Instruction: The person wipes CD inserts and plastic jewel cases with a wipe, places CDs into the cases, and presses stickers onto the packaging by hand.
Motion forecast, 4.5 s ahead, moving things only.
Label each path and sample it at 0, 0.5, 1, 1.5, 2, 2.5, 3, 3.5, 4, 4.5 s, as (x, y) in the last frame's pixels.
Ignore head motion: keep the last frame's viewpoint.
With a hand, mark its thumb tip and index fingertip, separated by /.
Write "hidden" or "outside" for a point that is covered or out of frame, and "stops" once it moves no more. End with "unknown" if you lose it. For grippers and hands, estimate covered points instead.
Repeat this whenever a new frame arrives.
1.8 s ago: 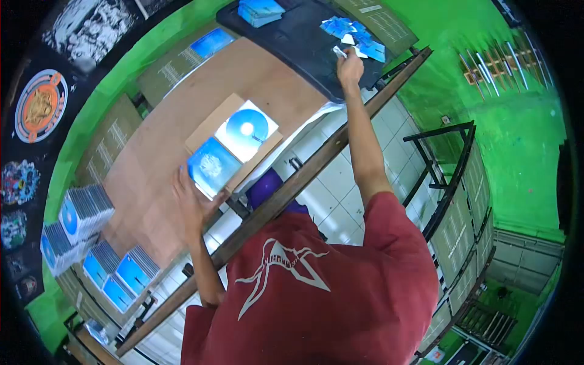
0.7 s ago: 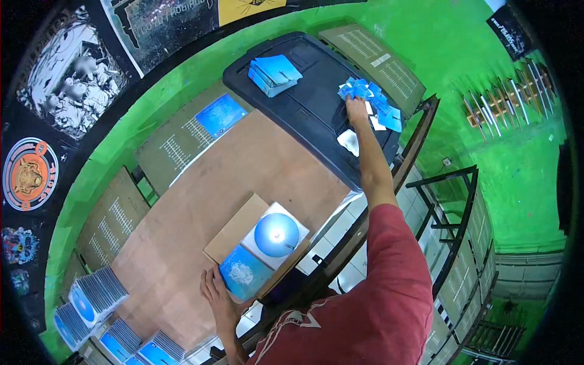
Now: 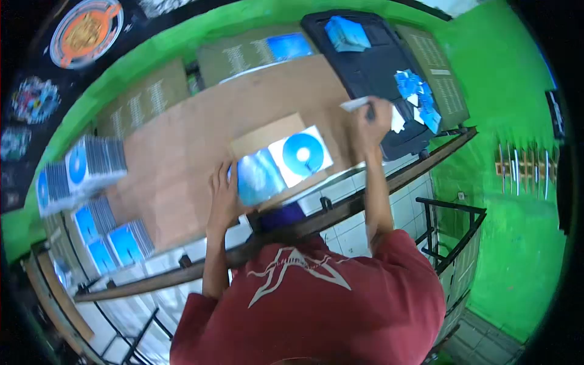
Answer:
CD case with blue cover: (281, 167) (281, 167) (281, 167) (281, 167) (281, 167) (264, 175) (283, 163) (283, 157) (280, 166) (285, 168)
small blue card: (356, 104) (269, 172) (259, 164) (258, 163) (258, 165) hidden hidden hidden hidden hidden
left hand: (252, 207)/(234, 162) (254, 207)/(234, 162) (255, 207)/(234, 164) (255, 206)/(235, 162) (250, 213)/(230, 164) (241, 217)/(224, 165) (275, 189)/(248, 134) (277, 188)/(256, 149) (275, 195)/(258, 153) (275, 193)/(268, 154)
right hand: (366, 105)/(367, 99) (279, 190)/(273, 183) (271, 184)/(258, 171) (265, 181)/(256, 169) (262, 188)/(258, 172) (245, 193)/(243, 177) (331, 156)/(326, 145) (304, 168)/(306, 153) (292, 162)/(298, 138) (297, 150)/(298, 143)

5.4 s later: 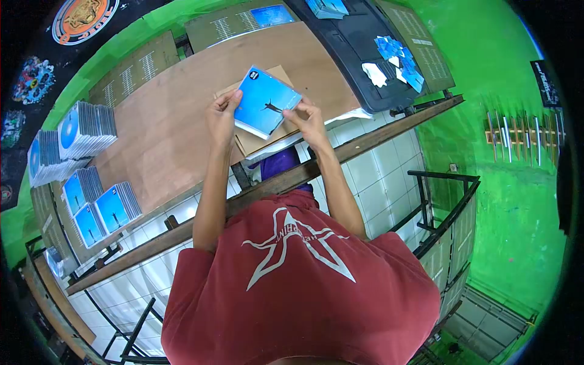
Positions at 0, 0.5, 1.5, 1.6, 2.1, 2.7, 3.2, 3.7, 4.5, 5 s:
white wipe: (374, 74) (374, 74) (321, 82) (307, 88) (293, 118) (282, 108) (280, 123) (289, 122) (279, 91) (290, 105)
left hand: (238, 92)/(240, 90) (245, 92)/(244, 93) (278, 87)/(278, 79) (285, 88)/(284, 79) (266, 120)/(260, 115) (262, 144)/(234, 104) stops
right hand: (281, 115)/(283, 112) (362, 79)/(365, 75) (334, 86)/(326, 76) (320, 90)/(313, 81) (289, 114)/(290, 112) (284, 125)/(274, 108) (279, 143)/(269, 122) (289, 142)/(280, 119) (276, 110)/(267, 88) (287, 126)/(279, 105)

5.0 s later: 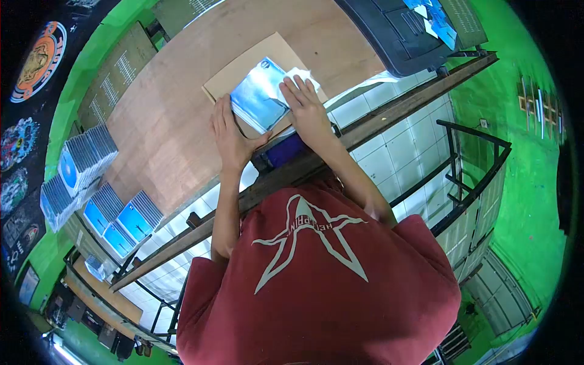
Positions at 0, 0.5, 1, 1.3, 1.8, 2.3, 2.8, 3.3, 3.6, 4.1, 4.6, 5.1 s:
white wipe: (297, 85) (269, 62) (253, 75) (257, 73) (245, 95) (247, 105) (265, 96) (266, 94) (292, 85) (289, 79) (243, 93) (272, 128)
right hand: (297, 108)/(283, 86) (274, 74)/(262, 57) (254, 99)/(244, 78) (259, 94)/(247, 73) (244, 122)/(236, 99) (254, 129)/(240, 108) (273, 118)/(253, 100) (276, 115)/(258, 97) (293, 106)/(276, 87) (291, 97)/(276, 77) (240, 125)/(231, 100) (284, 139)/(259, 128)

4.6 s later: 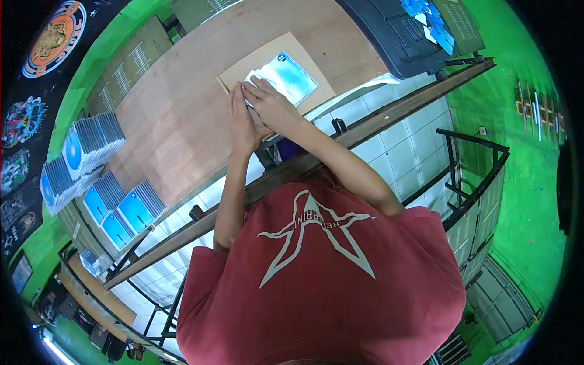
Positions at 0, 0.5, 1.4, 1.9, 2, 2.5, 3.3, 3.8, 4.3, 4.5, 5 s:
white wipe: (256, 85) (283, 119) (308, 91) (295, 72) (297, 74) (274, 86) (256, 90) (275, 121) (306, 84) (298, 74) (266, 70)
left hand: (277, 125)/(240, 83) (275, 127)/(240, 83) (277, 126)/(245, 84) (278, 126)/(247, 84) (277, 125)/(246, 84) (277, 125)/(242, 82) (282, 124)/(230, 82) (279, 126)/(228, 84) (277, 125)/(236, 83) stops
right hand: (251, 115)/(245, 90) (293, 130)/(270, 118) (313, 108)/(295, 89) (297, 89)/(284, 70) (300, 90)/(287, 73) (278, 104)/(267, 83) (250, 108)/(246, 91) (285, 132)/(269, 119) (308, 101)/(292, 85) (301, 89)/(288, 71) (271, 84)/(257, 69)

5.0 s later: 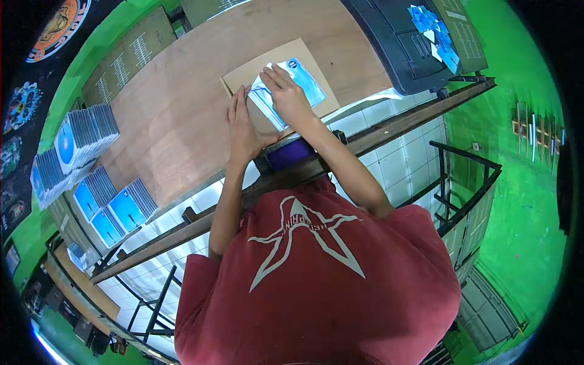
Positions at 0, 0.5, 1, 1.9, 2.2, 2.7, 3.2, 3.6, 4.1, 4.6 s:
CD case with blue cover: (287, 94) (287, 94) (287, 94) (287, 94) (287, 94) (294, 88) (303, 81) (276, 89) stops
white wipe: (273, 76) (305, 85) (278, 112) (303, 70) (313, 86) (350, 112) (353, 101) (291, 123) (268, 81) (264, 78)
right hand: (276, 90)/(263, 74) (311, 102)/(299, 80) (288, 126)/(271, 108) (318, 85)/(303, 67) (318, 104)/(305, 84) (353, 119)/(352, 108) (354, 107)/(354, 93) (302, 144)/(293, 122) (289, 98)/(275, 77) (277, 88)/(266, 67)

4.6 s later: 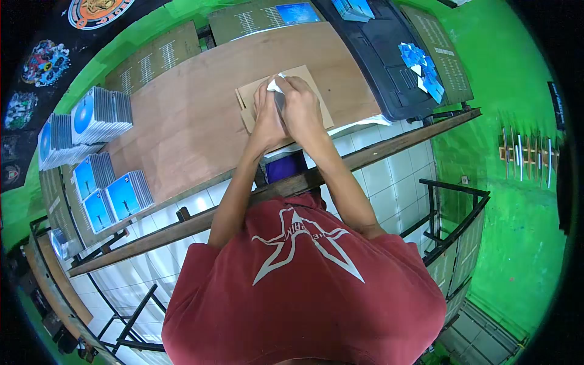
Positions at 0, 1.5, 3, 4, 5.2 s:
CD case with blue cover: (281, 104) (287, 106) (287, 117) stops
white wipe: (276, 85) (302, 132) (291, 126) (261, 107) (285, 104)
left hand: (302, 120)/(275, 76) (301, 128)/(275, 75) (277, 149)/(252, 106) stops
right hand: (285, 94)/(278, 76) (319, 142)/(303, 124) (273, 142)/(270, 126) (260, 120)/(258, 105) (280, 115)/(275, 100)

